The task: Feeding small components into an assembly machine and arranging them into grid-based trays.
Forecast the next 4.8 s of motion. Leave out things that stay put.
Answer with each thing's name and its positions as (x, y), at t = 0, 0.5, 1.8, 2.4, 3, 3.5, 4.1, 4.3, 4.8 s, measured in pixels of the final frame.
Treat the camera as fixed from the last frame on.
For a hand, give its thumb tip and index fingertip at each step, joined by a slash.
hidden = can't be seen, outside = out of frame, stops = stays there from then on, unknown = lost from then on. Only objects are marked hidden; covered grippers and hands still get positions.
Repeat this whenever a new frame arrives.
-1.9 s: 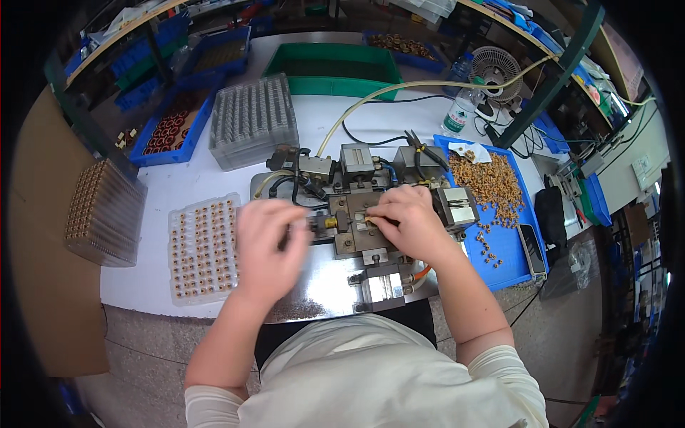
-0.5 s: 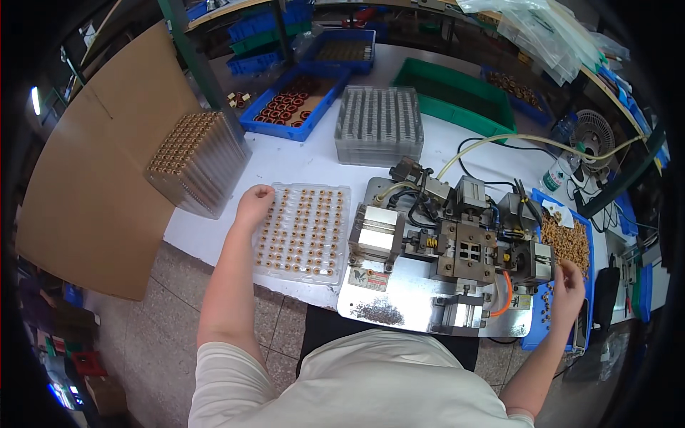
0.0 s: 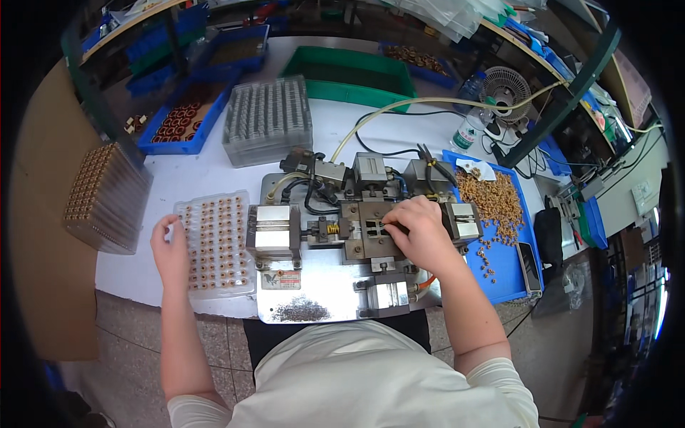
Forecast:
small copper coil component: hidden hidden hidden hidden hidden (407, 220) (510, 229) hidden hidden
left hand: (179, 228)/(178, 221) (229, 280)/(230, 271) (373, 232)/(377, 224) (230, 175)/(230, 169) (182, 210)/(183, 208) (184, 219)/(184, 210) (211, 282)/(211, 272) stops
right hand: (393, 228)/(390, 223) (388, 228)/(386, 226) (506, 261)/(506, 260) (497, 266)/(499, 267) (509, 253)/(510, 253) (422, 224)/(422, 216) (508, 234)/(508, 230) (509, 250)/(507, 247) (504, 248)/(503, 246)

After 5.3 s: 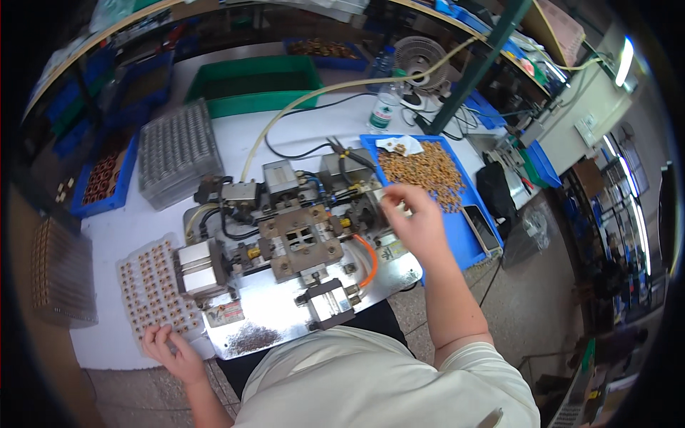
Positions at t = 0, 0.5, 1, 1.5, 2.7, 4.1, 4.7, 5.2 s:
small copper coil component: (382, 197) (305, 234) (304, 236) (304, 238) hidden hidden hidden hidden
left hand: (169, 334)/(168, 327) (174, 335)/(173, 327) (174, 336)/(174, 327) (287, 243)/(291, 234) (133, 256)/(135, 252) (187, 330)/(185, 321) (230, 274)/(231, 264) (299, 241)/(303, 232)
right hand: (386, 204)/(384, 196) (314, 236)/(309, 232) (311, 236)/(309, 235) (337, 221)/(330, 214) (448, 227)/(449, 223) (314, 237)/(310, 233) (316, 235)/(310, 231) (446, 218)/(446, 220)

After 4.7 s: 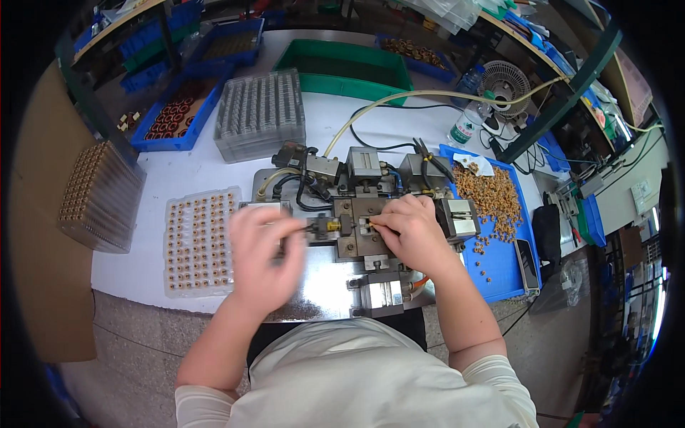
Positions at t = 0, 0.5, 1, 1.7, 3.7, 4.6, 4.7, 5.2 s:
small copper coil component: hidden hidden (478, 249) (415, 220) (373, 220) hidden hidden hidden
left hand: (295, 239)/(301, 229) (366, 227)/(372, 219) (217, 175)/(218, 168) (183, 215)/(184, 211) (366, 213)/(370, 208) (220, 184)/(220, 179) (193, 200)/(195, 198) (184, 221)/(185, 219)
right hand: (383, 226)/(379, 220) (499, 244)/(498, 247) (483, 253)/(486, 254) (424, 224)/(424, 215) (477, 264)/(480, 261) (489, 245)/(492, 240) (492, 242)/(494, 237) (470, 214)/(470, 206)

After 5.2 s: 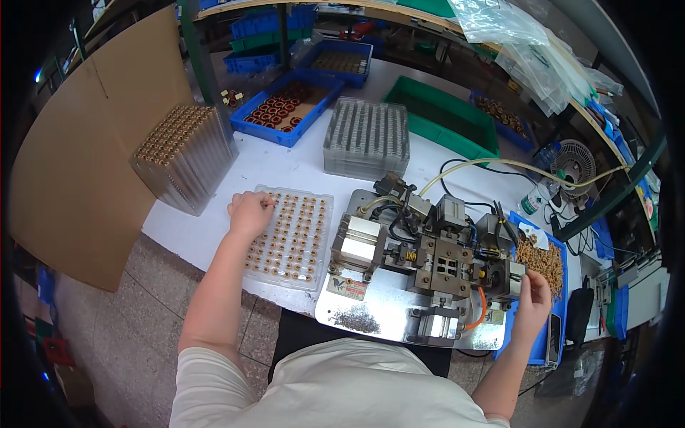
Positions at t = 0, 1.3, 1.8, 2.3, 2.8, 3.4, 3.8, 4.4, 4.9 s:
left hand: (267, 209)/(269, 208) (266, 209)/(276, 192) (425, 245)/(435, 239) (441, 267)/(445, 263) (374, 200)/(375, 191) (261, 210)/(260, 207) (264, 224)/(263, 217) (276, 265)/(282, 256) (276, 266)/(283, 258)
right hand: (524, 280)/(526, 272) (452, 268)/(451, 265) (453, 270)/(452, 266) (529, 330)/(531, 329) (521, 336)/(525, 333) (500, 282)/(502, 274) (454, 269)/(453, 265) stops

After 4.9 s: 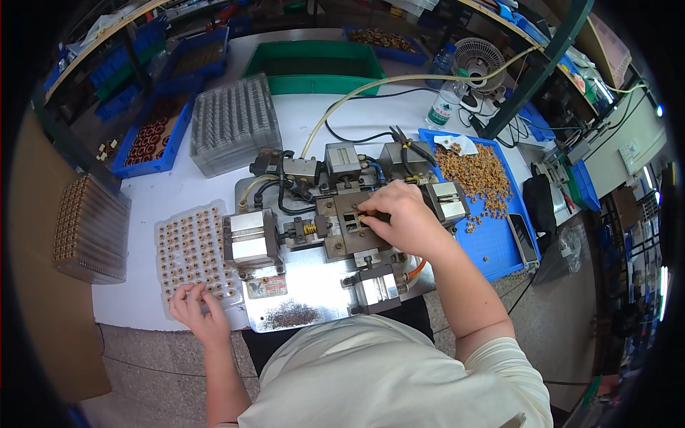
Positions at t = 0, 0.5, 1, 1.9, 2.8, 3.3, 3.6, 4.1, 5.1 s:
left hand: (203, 295)/(204, 285) (209, 275)/(211, 264) (355, 224)/(358, 215) (175, 243)/(176, 238) (199, 284)/(193, 271) (211, 292)/(208, 281) (216, 270)/(215, 257) (365, 225)/(364, 219) (203, 216)/(202, 207)
right hand: (368, 218)/(365, 214) (366, 222)/(361, 219) (461, 209)/(461, 204) (492, 223)/(492, 218) (372, 218)/(370, 215) (371, 219)/(368, 216) (368, 219)/(364, 216) (471, 210)/(469, 202) (478, 236)/(476, 231)

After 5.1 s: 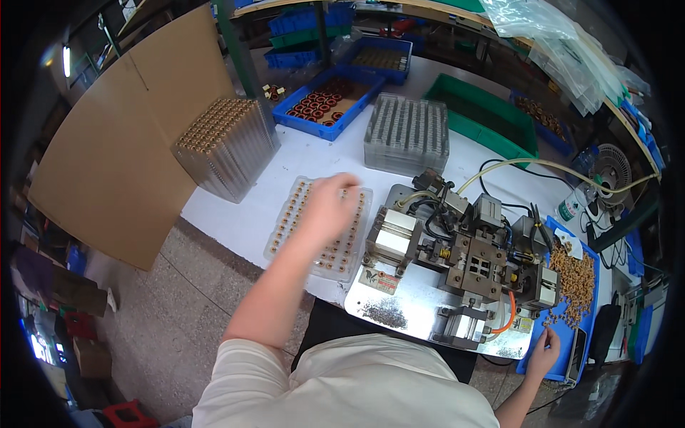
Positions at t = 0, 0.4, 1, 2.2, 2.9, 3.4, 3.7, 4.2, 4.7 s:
clear plastic grid tray of components: (320, 227) (320, 227) (320, 227) (315, 236) (296, 240) (268, 223) (217, 148) (219, 119) (218, 121)
left hand: (356, 194)/(357, 187) (299, 217)/(298, 216) (267, 250)/(260, 240) (280, 261)/(283, 270) (287, 264)/(290, 270) (244, 250)/(239, 250) (195, 175)/(195, 174) (204, 120)/(207, 119) (192, 133)/(199, 138)
right hand: (545, 334)/(546, 329) (544, 333)/(546, 329) (543, 323)/(544, 319) (542, 328)/(546, 324) (544, 319)/(546, 314) (545, 318)/(548, 314) (542, 318)/(544, 314) stops

